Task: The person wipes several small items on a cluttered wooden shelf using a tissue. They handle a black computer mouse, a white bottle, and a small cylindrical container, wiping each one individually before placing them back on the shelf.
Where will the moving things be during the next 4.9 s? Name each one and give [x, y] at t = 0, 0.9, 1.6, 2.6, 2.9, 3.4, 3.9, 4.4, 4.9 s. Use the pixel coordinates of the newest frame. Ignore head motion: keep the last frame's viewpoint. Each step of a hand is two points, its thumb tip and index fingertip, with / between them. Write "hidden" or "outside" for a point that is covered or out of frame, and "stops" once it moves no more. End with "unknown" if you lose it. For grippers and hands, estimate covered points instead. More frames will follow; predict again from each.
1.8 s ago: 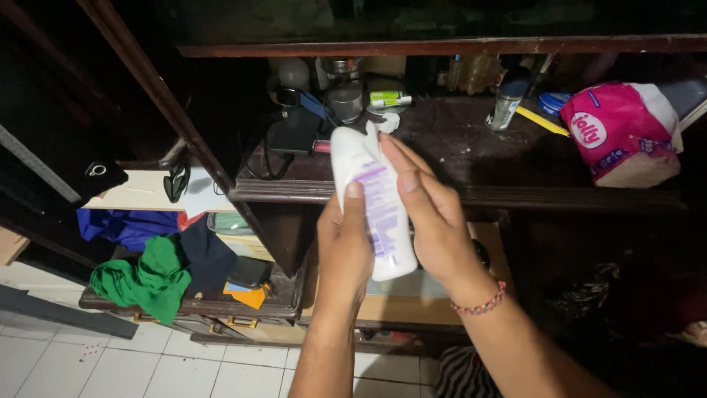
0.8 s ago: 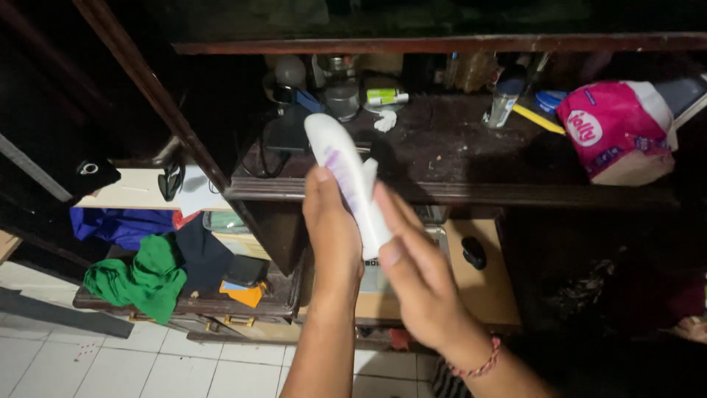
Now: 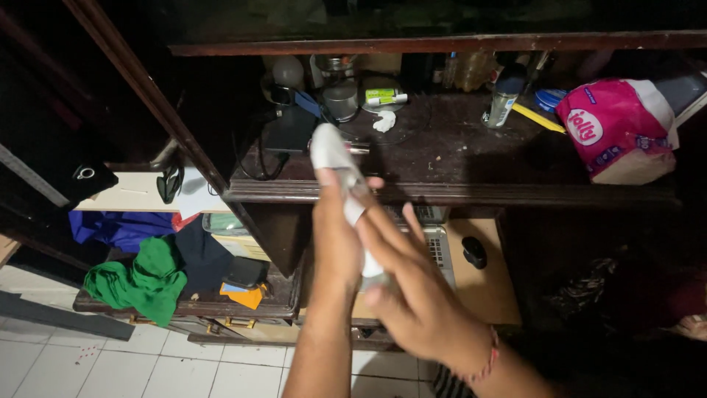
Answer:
white Marina lotion bottle: [347, 193] [353, 200] [384, 215] [391, 251] [385, 257] [372, 225] [365, 219] [334, 217] [337, 208]
white tissue sheet: [353, 205] [365, 185] [382, 148] [370, 186] [347, 186] [356, 152] [354, 158] [337, 210] [360, 181]
left hand: [323, 173]/[378, 181] [327, 181]/[379, 180] [369, 191]/[370, 146] [386, 206]/[411, 214] [367, 193]/[398, 197] [354, 191]/[381, 175] [352, 198]/[383, 176] [297, 195]/[353, 189] [295, 190]/[342, 192]
right hand: [369, 294]/[354, 205] [378, 274]/[369, 196] [406, 236]/[382, 159] [382, 169]/[358, 182] [382, 224]/[339, 177] [371, 189]/[368, 140] [368, 232]/[363, 163] [369, 297]/[345, 229] [385, 255]/[371, 194]

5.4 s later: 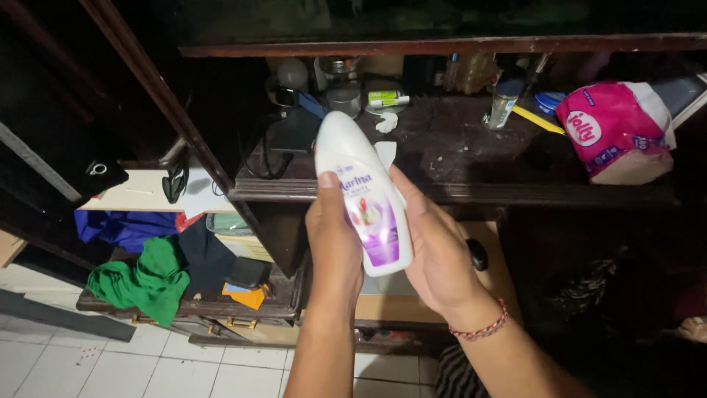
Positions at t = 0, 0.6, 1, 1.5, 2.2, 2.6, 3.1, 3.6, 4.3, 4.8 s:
white Marina lotion bottle: [365, 195] [332, 180] [306, 166] [309, 166] [319, 178] [341, 198] [345, 200] [327, 190] [377, 197] [385, 220]
white tissue sheet: [387, 158] [391, 175] [387, 164] [390, 149] [363, 167] [344, 202] [345, 159] [337, 180] [371, 127] [390, 148]
left hand: [327, 177]/[361, 180] [323, 170]/[342, 157] [307, 158]/[323, 145] [312, 160]/[337, 142] [315, 177]/[327, 158] [324, 185]/[360, 176] [339, 197]/[374, 190] [315, 185]/[355, 164] [377, 190]/[392, 164] [390, 208]/[410, 202]
right hand: [416, 201]/[391, 172] [384, 221]/[398, 183] [363, 238]/[394, 171] [383, 219]/[401, 159] [382, 234]/[381, 170] [344, 275]/[353, 205] [349, 259]/[346, 164] [338, 255]/[339, 184] [419, 114]/[369, 101] [424, 104]/[368, 113]

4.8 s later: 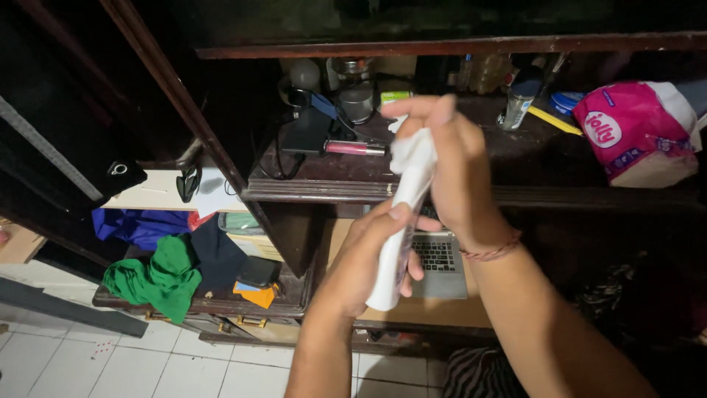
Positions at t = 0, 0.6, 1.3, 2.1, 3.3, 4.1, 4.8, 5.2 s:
white Marina lotion bottle: [402, 221] [371, 216] [365, 183] [434, 185] [476, 131] [501, 145] [497, 141] [497, 141]
white tissue sheet: [410, 149] [338, 163] [407, 260] [454, 229] [492, 166] [514, 157] [510, 163] [518, 146]
left hand: [408, 210]/[427, 204] [360, 182]/[374, 160] [409, 185]/[342, 158] [439, 213]/[401, 168] [473, 211]/[454, 184] [471, 211]/[461, 183] [458, 210]/[452, 184] [453, 212]/[445, 184]
right hand: [448, 105]/[387, 114] [365, 197]/[346, 163] [395, 227]/[388, 211] [440, 196]/[435, 196] [483, 145]/[479, 138] [515, 138]/[520, 131] [481, 169]/[507, 145] [492, 141]/[511, 122]

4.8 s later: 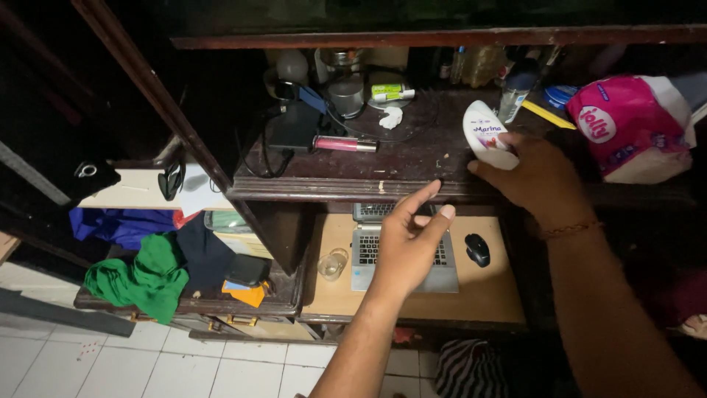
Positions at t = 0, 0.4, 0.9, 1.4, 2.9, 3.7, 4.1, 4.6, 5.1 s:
white tissue sheet: [500, 159] [509, 142] [385, 113] [351, 100] [457, 161] [360, 180] [385, 179] [379, 195] [361, 168]
small silver cylindrical jar: [347, 96] [347, 96] [347, 96] [338, 85] [383, 198] [367, 217] [376, 226] [364, 215] [353, 191]
left hand: [449, 209]/[442, 182] [444, 211]/[435, 182] [376, 141]/[356, 105] [352, 151]/[335, 119] [369, 187]/[368, 178] [384, 196]/[372, 187] [372, 198]/[379, 194] [345, 192]/[350, 191] [350, 204]/[332, 181]
right hand: [471, 167]/[498, 141] [483, 137]/[502, 118] [369, 111]/[378, 80] [334, 99]/[352, 81] [470, 177]/[475, 143] [392, 235]/[382, 181] [410, 215]/[393, 192] [398, 248]/[388, 193] [371, 250]/[385, 166]

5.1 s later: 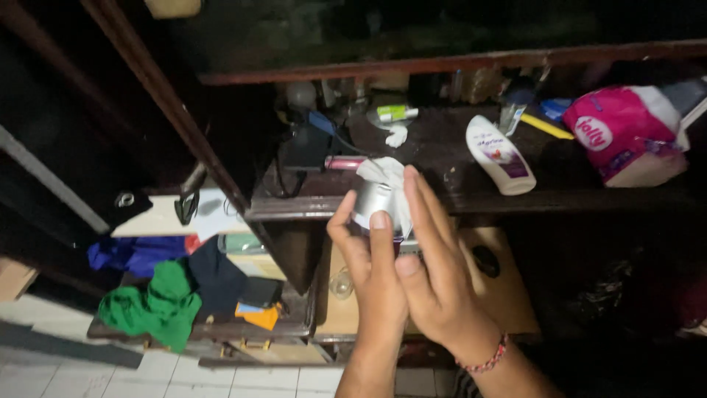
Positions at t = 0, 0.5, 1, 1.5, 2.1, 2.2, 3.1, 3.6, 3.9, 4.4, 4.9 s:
white tissue sheet: [390, 185] [366, 166] [375, 214] [378, 196] [416, 179] [435, 174] [437, 191] [432, 190] [424, 205] [399, 222] [410, 212]
small silver cylindrical jar: [378, 207] [339, 194] [352, 209] [353, 199] [385, 209] [401, 207] [396, 202] [400, 206] [394, 211] [375, 219] [387, 228]
left hand: [375, 220]/[354, 198] [332, 207]/[313, 180] [344, 211]/[345, 188] [357, 218]/[332, 199] [373, 226]/[365, 205] [396, 221]/[382, 203] [367, 208]/[383, 192] [373, 205]/[398, 180] [379, 215]/[396, 198] [348, 215]/[369, 192] [368, 214]/[368, 208]
right hand: [406, 260]/[410, 181] [361, 248]/[383, 187] [387, 216]/[382, 196] [381, 282]/[384, 208] [423, 274]/[429, 188] [438, 271]/[445, 181] [438, 276]/[440, 201] [439, 275]/[443, 188] [426, 300]/[437, 207] [417, 310]/[413, 221] [413, 282]/[424, 213]

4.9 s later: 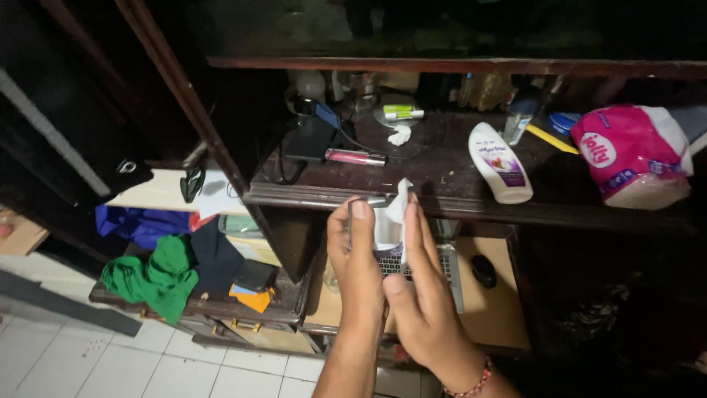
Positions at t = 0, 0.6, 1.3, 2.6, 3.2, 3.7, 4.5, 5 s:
white tissue sheet: [398, 208] [402, 189] [383, 187] [396, 184] [406, 171] [397, 189] [388, 183] [398, 191]
small silver cylindrical jar: [378, 223] [381, 223] [369, 193] [379, 204] [393, 202] [378, 199] stops
left hand: [359, 207]/[361, 202] [339, 207]/[382, 198] [354, 161]/[380, 171] [371, 177]/[389, 185] [370, 183]/[385, 172] [349, 180]/[379, 174] [369, 178]/[372, 184] [368, 179]/[377, 168]
right hand: [392, 276]/[412, 210] [394, 249]/[416, 190] [381, 244]/[395, 183] [392, 244]/[409, 183] [408, 223]/[417, 168] [401, 249]/[408, 184] [388, 239]/[397, 180] [390, 249]/[405, 190]

